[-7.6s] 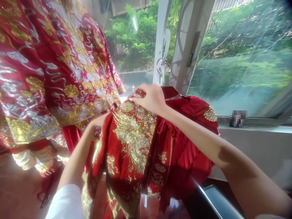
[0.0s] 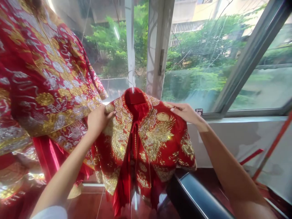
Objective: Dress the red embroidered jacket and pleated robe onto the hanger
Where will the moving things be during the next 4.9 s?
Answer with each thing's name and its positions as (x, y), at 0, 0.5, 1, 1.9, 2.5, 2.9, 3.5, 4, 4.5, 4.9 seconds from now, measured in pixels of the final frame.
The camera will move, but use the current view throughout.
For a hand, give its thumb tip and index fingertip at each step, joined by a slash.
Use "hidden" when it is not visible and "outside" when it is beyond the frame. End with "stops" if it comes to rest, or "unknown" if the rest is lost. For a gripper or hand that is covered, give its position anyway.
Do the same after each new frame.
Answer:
red jacket with gold phoenix embroidery: (145, 137) (146, 138) (151, 138) (149, 136) (147, 129) (132, 136) (141, 129) (142, 131) stops
left hand: (114, 112)/(107, 111) (105, 113)/(105, 116) (114, 115)/(106, 109) (118, 111)/(114, 112) (122, 161)/(116, 152) (129, 181)/(128, 172) (138, 170)/(133, 159) (122, 177)/(121, 177) unknown
right hand: (169, 110)/(165, 106) (179, 110)/(175, 111) (176, 100)/(171, 103) (159, 104)/(159, 107) (154, 152)/(156, 142) (159, 170)/(151, 162) (139, 159)/(137, 152) (159, 188)/(162, 185) (150, 190)/(154, 189) (145, 186)/(148, 187)

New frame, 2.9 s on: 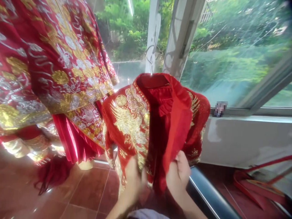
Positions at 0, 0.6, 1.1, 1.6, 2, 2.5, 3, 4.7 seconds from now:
red jacket with gold phoenix embroidery: (142, 122) (151, 117) (151, 119) (152, 119) (154, 118) stops
left hand: (136, 162)/(136, 155) (145, 154)/(141, 144) (128, 158)/(128, 158) unknown
right hand: (170, 157)/(162, 148) (148, 145)/(146, 138) (164, 172)/(166, 170) (156, 173)/(159, 172) (151, 169)/(153, 170) (151, 171)/(152, 166) (149, 171)/(151, 166) (144, 170)/(146, 173)

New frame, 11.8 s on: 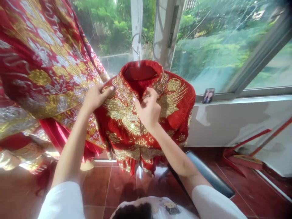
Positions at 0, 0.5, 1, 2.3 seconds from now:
red jacket with gold phoenix embroidery: (142, 127) (142, 125) (141, 123) (148, 117)
left hand: (113, 89)/(105, 95) (113, 90)/(107, 96) (114, 90)/(107, 96) (115, 97)/(107, 87)
right hand: (139, 100)/(145, 90) (138, 100)/(137, 95) (138, 99)/(137, 97) (170, 147)/(174, 148)

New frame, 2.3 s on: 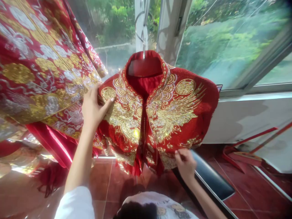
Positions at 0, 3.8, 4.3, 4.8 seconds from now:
red jacket with gold phoenix embroidery: (151, 119) (201, 187) (201, 189) (206, 200)
red pleated robe with gold trim: (141, 161) (149, 124) (148, 123) (146, 123)
left hand: (113, 96)/(103, 84) (139, 114)/(137, 117) (139, 113)/(136, 110) (134, 151)/(136, 157)
right hand: (175, 150)/(179, 151) (159, 178)/(161, 174) (152, 174)/(153, 174) (154, 156)/(147, 152)

